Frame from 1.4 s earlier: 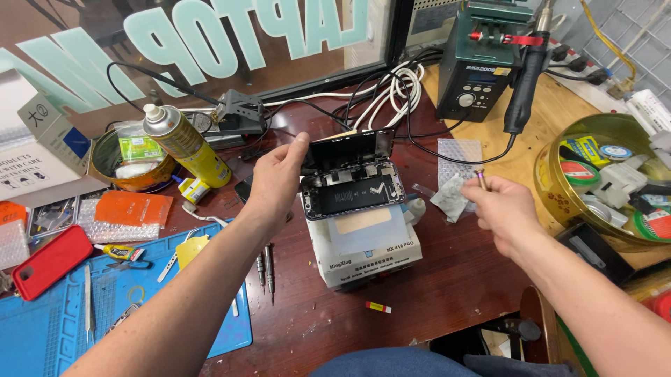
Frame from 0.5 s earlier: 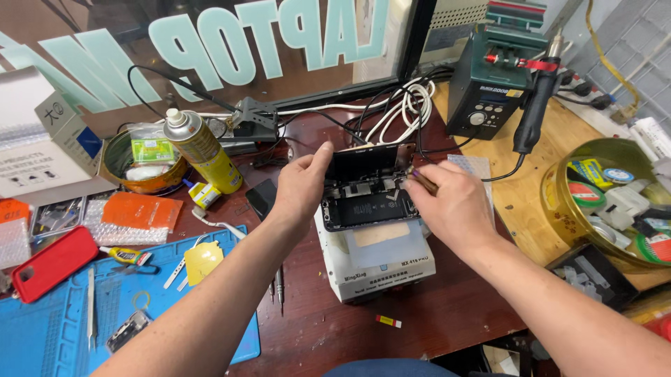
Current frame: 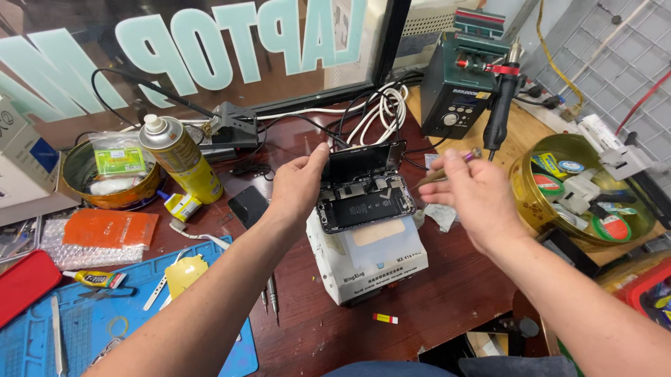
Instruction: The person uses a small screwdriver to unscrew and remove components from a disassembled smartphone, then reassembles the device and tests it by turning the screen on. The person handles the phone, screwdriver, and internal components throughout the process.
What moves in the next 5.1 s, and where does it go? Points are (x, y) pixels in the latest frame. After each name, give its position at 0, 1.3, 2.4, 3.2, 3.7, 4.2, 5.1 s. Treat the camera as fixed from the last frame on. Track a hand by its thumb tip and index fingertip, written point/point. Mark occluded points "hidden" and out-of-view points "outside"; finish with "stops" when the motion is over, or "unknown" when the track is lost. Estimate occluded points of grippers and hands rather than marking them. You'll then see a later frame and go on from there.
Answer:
gold precision screwdriver with purple cap: (445, 171) (410, 167) (399, 179) (436, 149) (417, 163) (414, 163) (411, 181)
right hand: (455, 150)/(438, 166) (404, 168)/(403, 164) (392, 185)/(384, 177) (438, 135)/(429, 145) (398, 168)/(398, 169) (396, 170)/(398, 170) (397, 186)/(396, 179)

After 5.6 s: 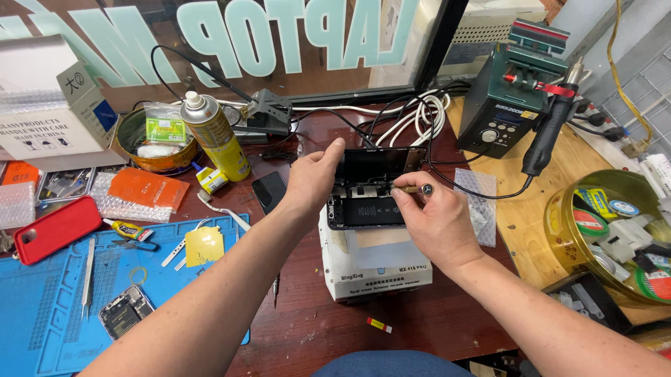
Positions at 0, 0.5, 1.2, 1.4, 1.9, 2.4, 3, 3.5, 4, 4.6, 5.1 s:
gold precision screwdriver with purple cap: (411, 190) (429, 180) (429, 179) (428, 178) (427, 177) (430, 177) (433, 176) (417, 179) (422, 179) (430, 174) (430, 175)
left hand: (339, 141)/(348, 164) (339, 142)/(348, 163) (339, 142)/(347, 163) (339, 142)/(348, 163) (349, 146)/(348, 142) (378, 186)/(350, 138) (380, 191)/(348, 132) stops
right hand: (397, 191)/(399, 187) (409, 181)/(408, 183) stops

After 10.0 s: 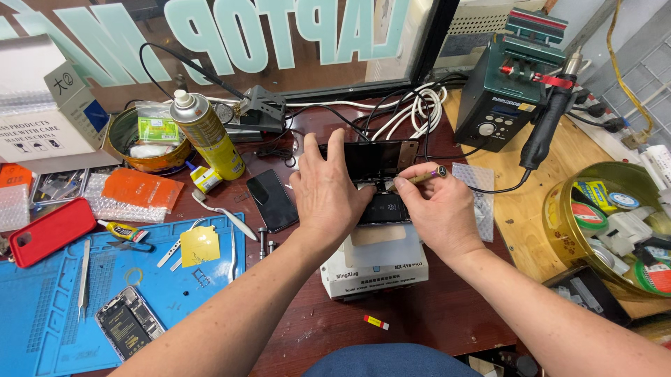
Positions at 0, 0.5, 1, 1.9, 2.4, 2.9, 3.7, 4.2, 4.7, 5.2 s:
gold precision screwdriver with purple cap: (419, 178) (421, 178) (425, 177) (397, 109) (357, 110) (358, 112) (366, 109) (367, 107) stops
left hand: (370, 193)/(337, 129) (370, 193)/(338, 128) (369, 193)/(338, 129) (339, 160)/(339, 167) (336, 158)/(336, 170) (337, 154)/(338, 166) (341, 145)/(336, 147) unknown
right hand: (399, 182)/(402, 183) (400, 182)/(401, 181) (406, 178)/(406, 179) (388, 114)/(406, 72) (354, 115)/(357, 80) (350, 115)/(357, 82) (360, 96)/(378, 75) (363, 95)/(378, 68) (368, 95)/(384, 61) (366, 98)/(383, 62)

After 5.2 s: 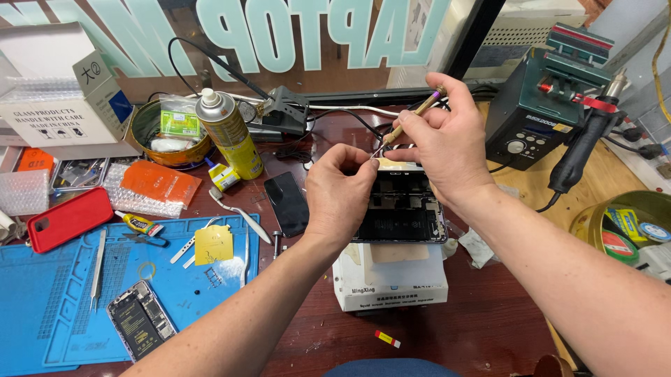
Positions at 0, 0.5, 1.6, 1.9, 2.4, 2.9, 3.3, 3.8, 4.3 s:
gold precision screwdriver with purple cap: (407, 123) (406, 124) (453, 190) (449, 193) (447, 192) stops
left hand: (374, 160)/(369, 165) (373, 159)/(367, 162) (397, 210)/(376, 148) stops
right hand: (404, 115)/(424, 78) (406, 113)/(424, 79) (446, 191)/(474, 159) (441, 192)/(468, 159) unknown

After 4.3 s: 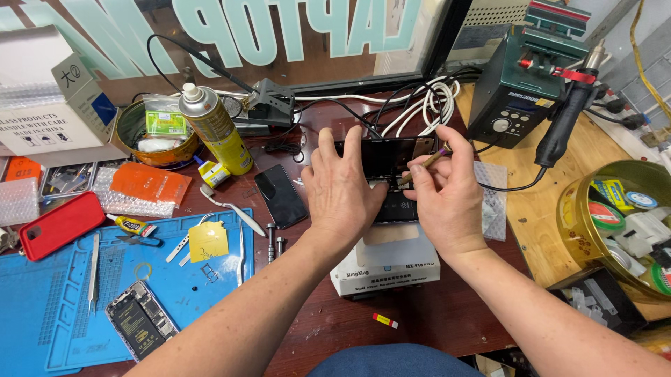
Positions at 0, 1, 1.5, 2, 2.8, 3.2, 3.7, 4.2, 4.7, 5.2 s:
gold precision screwdriver with purple cap: (425, 165) (408, 114) (407, 119) (410, 118) (411, 119) (410, 119) (430, 136) (457, 160) (438, 167) (432, 168)
left hand: (378, 188)/(355, 126) (374, 156)/(361, 151) (371, 153)/(362, 154) (370, 153)/(363, 154) (370, 153)/(363, 156) (369, 154)/(363, 156) (366, 166)/(361, 158) (380, 190)/(362, 161) stops
right hand: (415, 168)/(438, 131) (404, 101)/(436, 72) (401, 105)/(428, 79) (409, 105)/(434, 80) (407, 106)/(433, 80) (406, 108)/(433, 80) (430, 125)/(463, 98) (447, 158)/(482, 132) (428, 170)/(458, 135) (421, 172)/(449, 135)

